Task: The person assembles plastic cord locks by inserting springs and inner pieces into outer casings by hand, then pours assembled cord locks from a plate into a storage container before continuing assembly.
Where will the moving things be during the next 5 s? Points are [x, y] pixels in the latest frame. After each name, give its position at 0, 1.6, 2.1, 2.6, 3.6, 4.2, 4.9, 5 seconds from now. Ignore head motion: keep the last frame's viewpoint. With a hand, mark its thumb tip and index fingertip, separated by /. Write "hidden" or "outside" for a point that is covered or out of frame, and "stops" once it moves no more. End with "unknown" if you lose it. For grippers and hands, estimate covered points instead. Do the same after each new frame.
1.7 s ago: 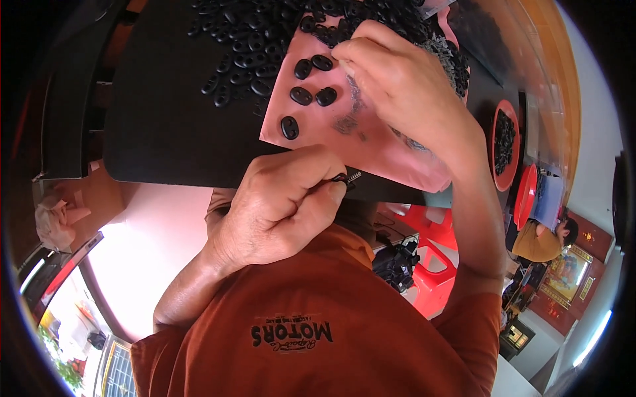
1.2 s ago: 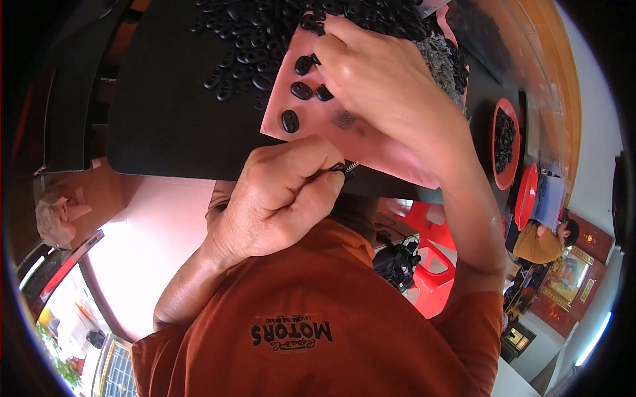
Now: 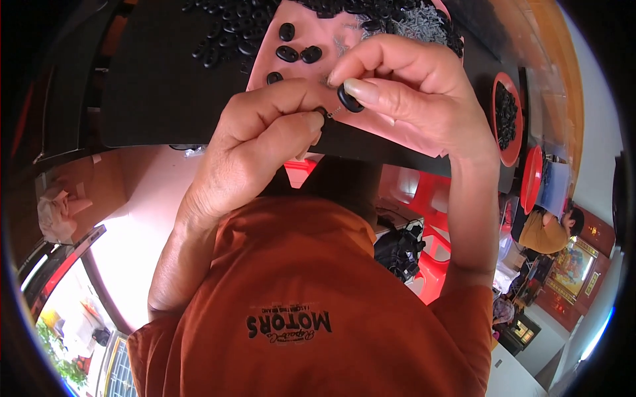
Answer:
black oval cord lock casing: [350, 98] [351, 101] [349, 108] [350, 106] [335, 112] [334, 122] [329, 129] [328, 124]
left hand: [312, 117]/[324, 126] [313, 119]/[324, 132] [314, 123]/[323, 134] [325, 118]/[326, 132] [306, 103]/[316, 123] [313, 107]/[315, 132] [310, 120]/[317, 141] [312, 115]/[322, 135]
right hand: [359, 86]/[338, 82] [353, 81]/[359, 115] [348, 90]/[361, 120] [346, 90]/[363, 115] [320, 128]/[326, 84] [313, 141]/[341, 105] [311, 144]/[344, 121] [311, 143]/[345, 118]

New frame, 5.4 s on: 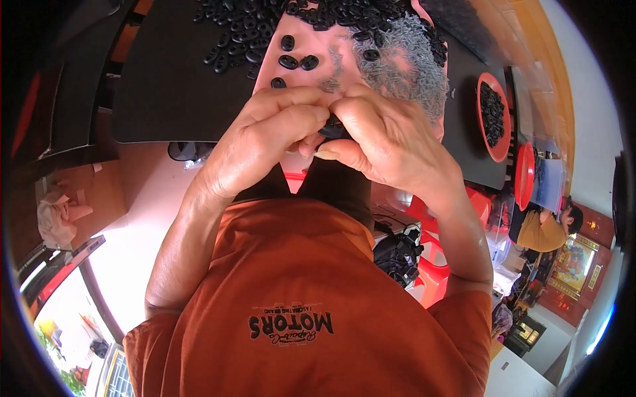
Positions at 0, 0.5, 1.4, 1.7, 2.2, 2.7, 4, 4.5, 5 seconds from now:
black cord lock inner piece: hidden hidden hidden hidden hidden [330, 41] [314, 42] [322, 30] [303, 93]
left hand: [316, 107]/[326, 126] [317, 115]/[322, 134] [319, 113]/[308, 137] [321, 117]/[306, 142] [331, 124]/[317, 136] [333, 128]/[316, 139] [334, 134]/[319, 145] [325, 118]/[316, 138] [305, 97]/[316, 96]
right hand: [320, 151]/[347, 119] [320, 137]/[342, 122] [502, 113]/[499, 116] [430, 47]/[427, 41] [326, 26]/[316, 19] [341, 25]/[333, 18] [329, 43]/[329, 35] [335, 37]/[335, 30] [323, 119]/[324, 92]

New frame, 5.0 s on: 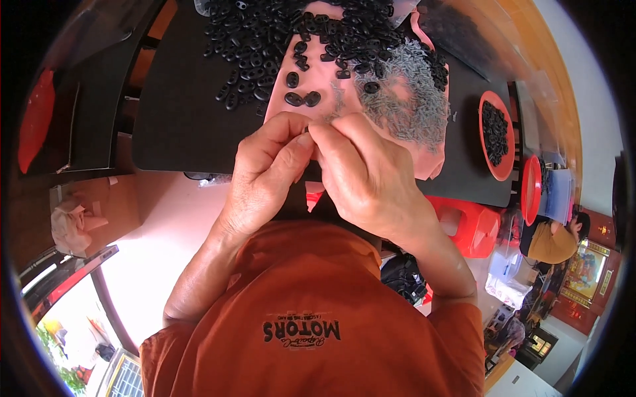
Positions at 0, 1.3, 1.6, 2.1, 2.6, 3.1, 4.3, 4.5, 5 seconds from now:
black cord lock inner piece: [306, 130] [326, 161] [325, 158] [309, 143] [307, 139] [307, 135] [322, 151] [321, 150] [324, 156]
small metal spring: hidden hidden hidden hidden hidden [319, 126] [328, 143] [325, 146] [330, 151]
left hand: [307, 136]/[319, 133] [319, 165]/[317, 163] [317, 163]/[316, 163] [299, 149]/[317, 141] [300, 141]/[315, 142] [300, 139]/[311, 144] [315, 158]/[320, 163] [315, 157]/[320, 164] [313, 166]/[316, 167]
right hand: [325, 155]/[324, 132] [355, 82]/[344, 74] [348, 83]/[348, 76] [340, 128]/[339, 118] [329, 135]/[323, 123] [321, 120]/[329, 120] [327, 137]/[342, 143] [324, 140]/[334, 139] [318, 147]/[337, 147]

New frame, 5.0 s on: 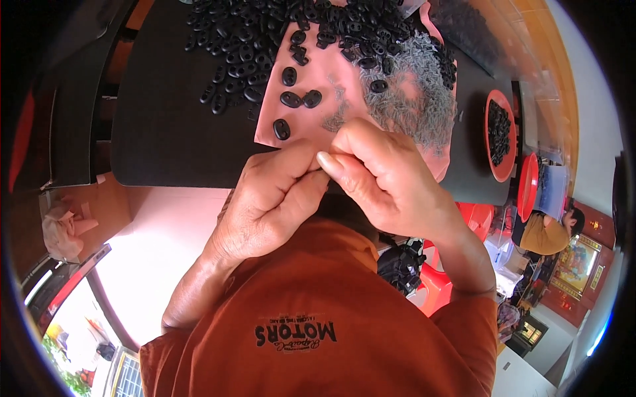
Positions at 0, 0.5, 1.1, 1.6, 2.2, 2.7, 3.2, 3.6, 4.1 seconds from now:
right hand: [324, 161]/[345, 160] [334, 35]/[329, 28] [357, 48]/[364, 48] [324, 40]/[329, 34] [343, 56]/[341, 52] [326, 51]/[329, 50] [351, 47]/[349, 41] [333, 35]/[333, 25] [327, 41]/[327, 30]

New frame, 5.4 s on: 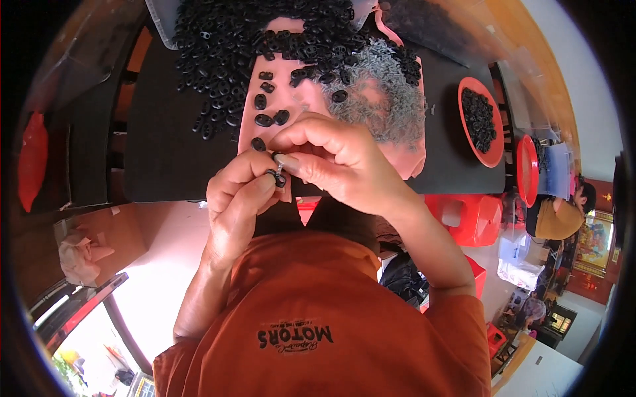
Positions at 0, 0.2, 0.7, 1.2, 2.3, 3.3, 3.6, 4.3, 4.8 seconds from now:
black cord lock inner piece: [276, 179] [287, 179] [306, 177] [310, 178] [318, 174] [317, 173] [316, 179] stops
small metal spring: [279, 169] [291, 171] [311, 171] [315, 170] hidden hidden hidden hidden hidden
black oval cord lock casing: [277, 157] [293, 157] [326, 158] [324, 161] [321, 169] stops
left hand: [263, 177]/[278, 181] [274, 177]/[288, 181] [295, 176]/[308, 178] [301, 176]/[312, 179] [313, 169]/[314, 181] [299, 168]/[309, 176] [296, 160]/[300, 182] [296, 157]/[310, 164] [302, 161]/[311, 170]
right hand: [287, 159]/[277, 148] [294, 161]/[292, 159] [332, 146]/[323, 150] [328, 153]/[322, 153] [323, 160]/[326, 161] [309, 192]/[302, 146] [311, 193]/[303, 151] [308, 191]/[316, 158] [303, 183]/[317, 150]

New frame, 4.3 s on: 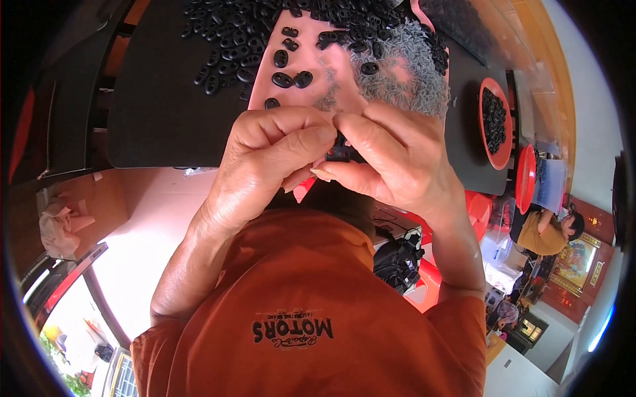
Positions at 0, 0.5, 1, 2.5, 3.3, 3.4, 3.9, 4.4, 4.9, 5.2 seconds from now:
black oval cord lock casing: [342, 146] [344, 144] [342, 138] [332, 162] [348, 154] [349, 157] hidden hidden hidden hidden
left hand: [322, 126]/[336, 135] [327, 131]/[337, 143] [318, 129]/[337, 134] [316, 155]/[314, 177] [348, 175]/[341, 148] [351, 176]/[344, 144] [356, 180]/[343, 151] [340, 159]/[331, 155] [333, 155]/[325, 155] [318, 156]/[313, 155]
right hand: [327, 167]/[347, 130] [322, 157]/[346, 120] [331, 157]/[354, 161] [319, 177]/[350, 160] [360, 143]/[360, 160] [358, 143]/[362, 164] [485, 127]/[472, 145] [508, 127]/[504, 131] [490, 125]/[495, 120] [518, 105]/[520, 101]

